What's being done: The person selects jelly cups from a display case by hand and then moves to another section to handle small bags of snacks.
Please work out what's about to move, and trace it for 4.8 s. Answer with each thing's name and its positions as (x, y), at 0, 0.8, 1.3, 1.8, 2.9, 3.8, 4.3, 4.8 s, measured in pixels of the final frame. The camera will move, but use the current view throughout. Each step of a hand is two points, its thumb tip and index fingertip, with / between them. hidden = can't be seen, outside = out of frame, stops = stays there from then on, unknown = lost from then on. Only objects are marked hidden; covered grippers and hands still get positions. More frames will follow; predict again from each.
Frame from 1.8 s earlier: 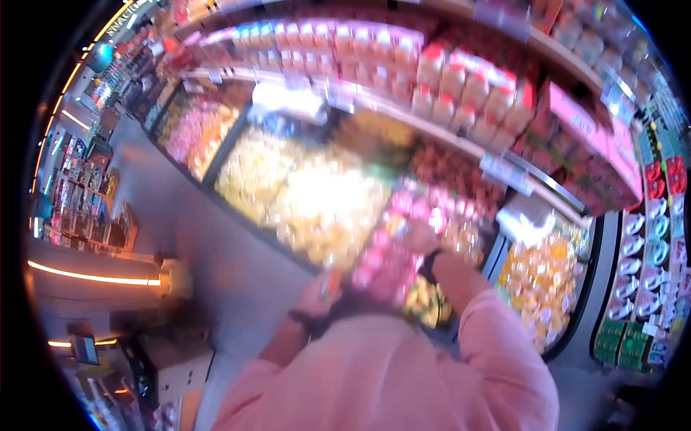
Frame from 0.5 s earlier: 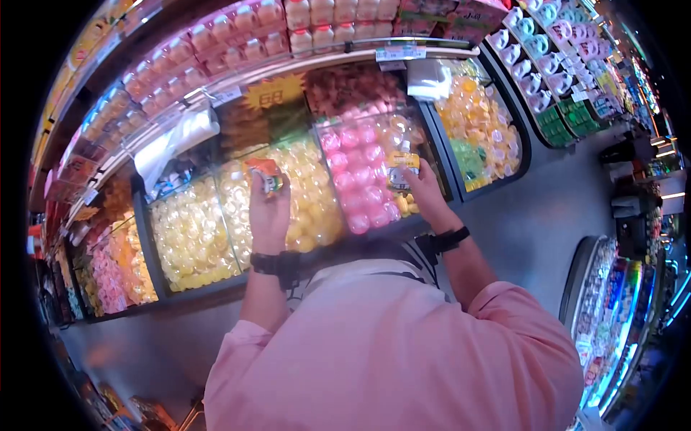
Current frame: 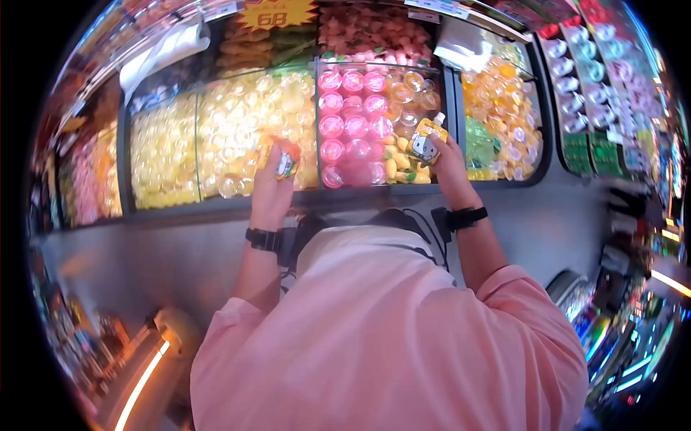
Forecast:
yellow cartoon jelly pouch: (428, 141) (444, 155) (357, 182) (293, 178) (406, 183) (354, 187) (296, 177) (300, 160)
orange cartoon jelly pouch: (283, 158) (417, 183) (348, 199) hidden (408, 197) (370, 190) hidden hidden
left hand: (271, 147)/(279, 141) (416, 182)/(415, 172) (344, 179)/(351, 167) (284, 193)/(296, 175) (407, 183)/(399, 161) (353, 172)/(362, 173) (296, 170)/(300, 163) (292, 147)/(305, 149)
right hand: (433, 136)/(427, 128) (451, 158)/(444, 142) (374, 193)/(353, 165) (315, 177)/(304, 148) (426, 190)/(419, 158) (402, 179)/(387, 166) (356, 108)/(357, 100) (351, 108)/(352, 102)

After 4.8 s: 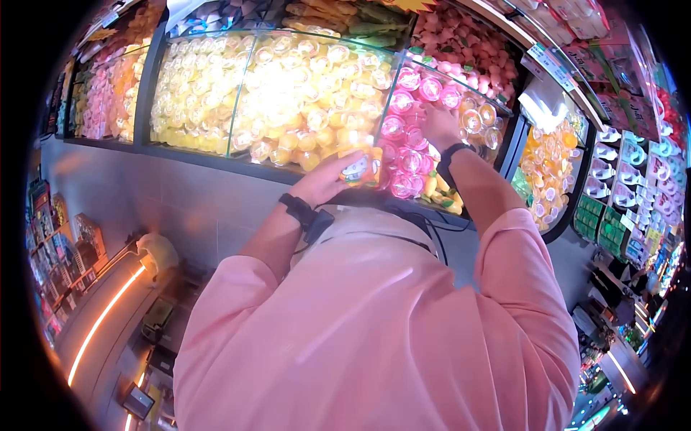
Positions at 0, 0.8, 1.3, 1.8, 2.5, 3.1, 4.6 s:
yellow cartoon jelly pouch: (361, 167) (389, 140) (387, 139) (383, 137) (376, 137) stops
left hand: (358, 151)/(369, 155) (392, 126)/(396, 131) (390, 125)/(394, 129) (386, 124)/(390, 129) (380, 125)/(387, 128) stops
right hand: (421, 120)/(423, 112) (432, 107)/(433, 103) (432, 108)/(435, 104) (414, 111)/(410, 95) (407, 115)/(410, 103) (409, 116)/(411, 106) (422, 116)/(428, 100)

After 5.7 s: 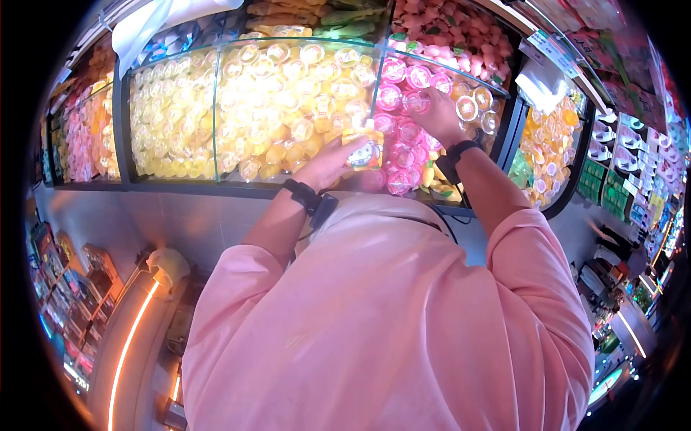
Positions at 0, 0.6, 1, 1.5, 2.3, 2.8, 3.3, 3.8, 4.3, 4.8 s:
right hand: (412, 110)/(422, 95) (416, 117)/(419, 99) (417, 108)/(408, 93) (413, 119)/(412, 94) (426, 118)/(431, 95) (434, 120)/(437, 100) (434, 120)/(442, 99) (430, 122)/(439, 100) stops

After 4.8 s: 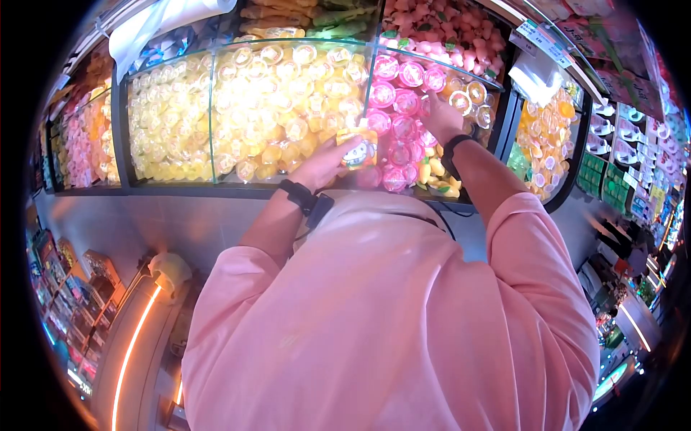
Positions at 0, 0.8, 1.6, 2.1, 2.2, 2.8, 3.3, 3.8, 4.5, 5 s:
yellow cartoon jelly pouch: (357, 149) (360, 146) (372, 146) (391, 183) (401, 202) (435, 260) (420, 260) (384, 255) (401, 247) (410, 225)
orange cartoon jelly pouch: hidden hidden (387, 155) (409, 197) (417, 213) (444, 270) (431, 269) (393, 272) (406, 266) (422, 236)
pink jelly cup: (429, 106) (429, 107) (435, 145) (452, 204) (467, 242) (482, 293) (477, 301) (429, 299) (435, 291) (477, 265)
left hand: (361, 137)/(364, 138) (363, 135)/(367, 135) (366, 133)/(390, 128) (385, 171)/(417, 167) (398, 194)/(427, 180) (432, 267)/(449, 237) (414, 266)/(435, 234) (383, 268)/(404, 227) (396, 263)/(423, 232) (400, 221)/(422, 206)
right hand: (421, 118)/(431, 98) (424, 122)/(430, 99) (417, 160)/(440, 125) (464, 211)/(458, 189) (479, 246)/(475, 232) (494, 296)/(490, 288) (488, 300)/(483, 292) (450, 300)/(446, 291) (453, 292)/(449, 284) (493, 256)/(487, 244)

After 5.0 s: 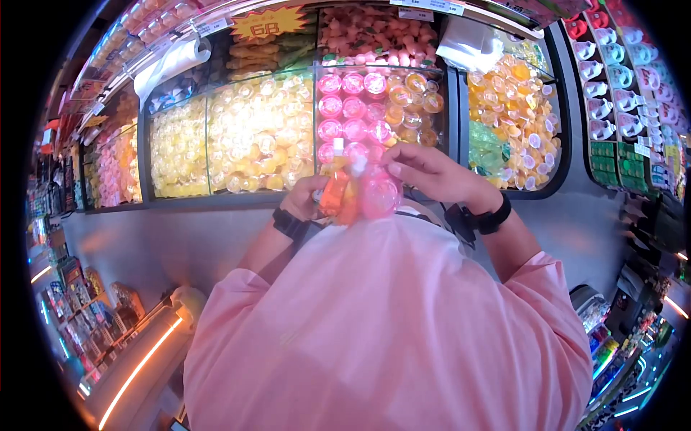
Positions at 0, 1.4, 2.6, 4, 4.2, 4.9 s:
yellow cartoon jelly pouch: (334, 187) (385, 181) (374, 191) (321, 155) stops
orange cartoon jelly pouch: (350, 199) (408, 187) (394, 197) (340, 168) (335, 170) (334, 159)
pink jelly cup: (377, 194) (450, 158) (431, 172) (355, 152) (346, 152) (374, 121)
left hand: (314, 178)/(348, 173) (364, 174)/(397, 152) (376, 193)/(391, 177) (320, 153)/(340, 150) (313, 155)/(334, 153) (319, 159)/(329, 151)
right hand: (390, 179)/(383, 170) (458, 184)/(443, 130) (439, 187)/(432, 158) (353, 164)/(366, 141) (343, 164)/(356, 142) (369, 136)/(377, 114)

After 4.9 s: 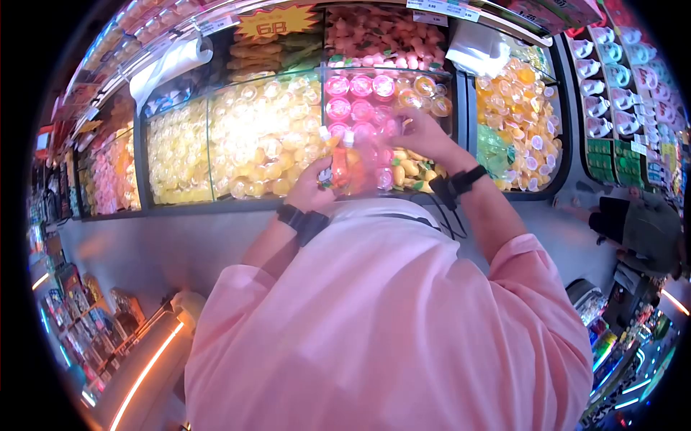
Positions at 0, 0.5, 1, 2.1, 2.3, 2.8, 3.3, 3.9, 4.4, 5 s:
yellow cartoon jelly pouch: (329, 164) (301, 210) (292, 202) (285, 188) (289, 189) (293, 190) stops
orange cartoon jelly pouch: (348, 166) (320, 210) (310, 201) (304, 190) (308, 191) (312, 191) stops
pink jelly cup: (391, 128) (388, 110) (383, 111) hidden hidden hidden hidden (383, 109) hidden hidden
left hand: (333, 165)/(342, 157) (290, 204)/(309, 186) (283, 196)/(304, 183) (272, 183)/(296, 169) (277, 183)/(299, 170) (279, 184)/(302, 172) stops
right hand: (387, 144)/(393, 121) (385, 117)/(390, 98) (382, 122)/(384, 100) (363, 112)/(349, 99) (363, 116)/(359, 104) (362, 107)/(372, 107) (367, 105)/(372, 102) (382, 119)/(380, 100) (369, 109)/(358, 99) (368, 114)/(359, 98)

